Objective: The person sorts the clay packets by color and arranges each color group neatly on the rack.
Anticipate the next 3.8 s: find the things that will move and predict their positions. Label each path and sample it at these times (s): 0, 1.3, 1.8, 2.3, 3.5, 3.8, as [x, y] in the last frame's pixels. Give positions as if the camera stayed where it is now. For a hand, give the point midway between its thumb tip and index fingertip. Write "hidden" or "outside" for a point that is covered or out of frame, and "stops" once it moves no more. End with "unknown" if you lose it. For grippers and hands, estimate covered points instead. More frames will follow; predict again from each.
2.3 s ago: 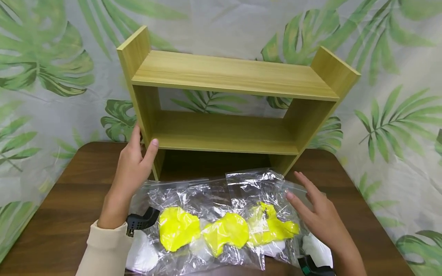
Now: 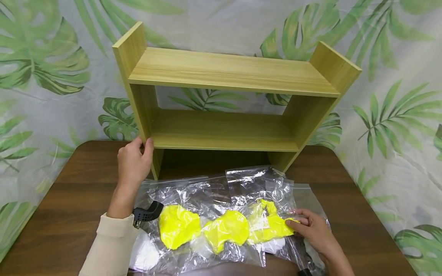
bag of ragged yellow clay: [269, 224] [275, 232] [276, 232] [281, 224] [299, 206] [308, 192]
right hand: [289, 216] [288, 218] [287, 215] [294, 209] [319, 189] [336, 173]

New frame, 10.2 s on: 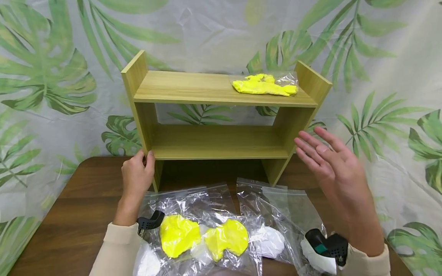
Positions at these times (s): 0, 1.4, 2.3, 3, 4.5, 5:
bag of notched yellow clay: [227, 239] [227, 239] [227, 239] [227, 240] [246, 240] [250, 239]
right hand: [318, 138] [272, 220] [268, 227] [260, 236] [263, 231] [264, 228]

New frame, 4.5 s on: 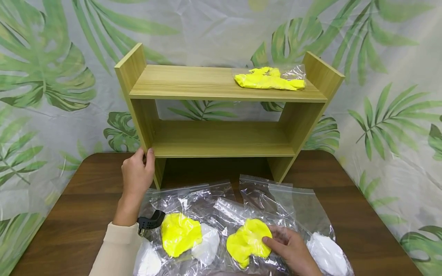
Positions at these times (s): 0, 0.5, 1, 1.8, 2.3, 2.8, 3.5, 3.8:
bag of notched yellow clay: [249, 242] [252, 241] [254, 241] [257, 239] [257, 235] [262, 225] [269, 195] [272, 179]
right hand: [266, 232] [268, 229] [269, 227] [270, 224] [272, 220] [276, 212] [286, 182] [291, 166]

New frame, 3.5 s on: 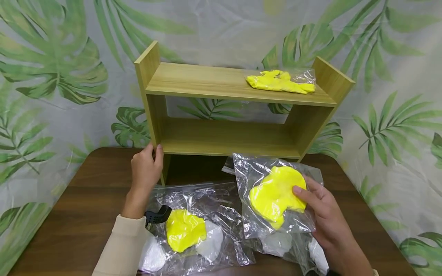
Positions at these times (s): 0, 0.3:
bag of notched yellow clay: [278, 195] [282, 178]
right hand: [293, 183] [300, 167]

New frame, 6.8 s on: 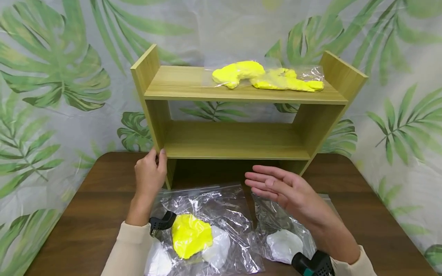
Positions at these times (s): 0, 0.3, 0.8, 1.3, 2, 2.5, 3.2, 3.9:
bag of round yellow clay: [191, 235] [191, 235] [191, 235] [191, 235] [191, 235] [192, 235] [210, 236] [219, 239]
right hand: [263, 173] [256, 191] [245, 207] [240, 215] [234, 221] [229, 231] [240, 220] [230, 230]

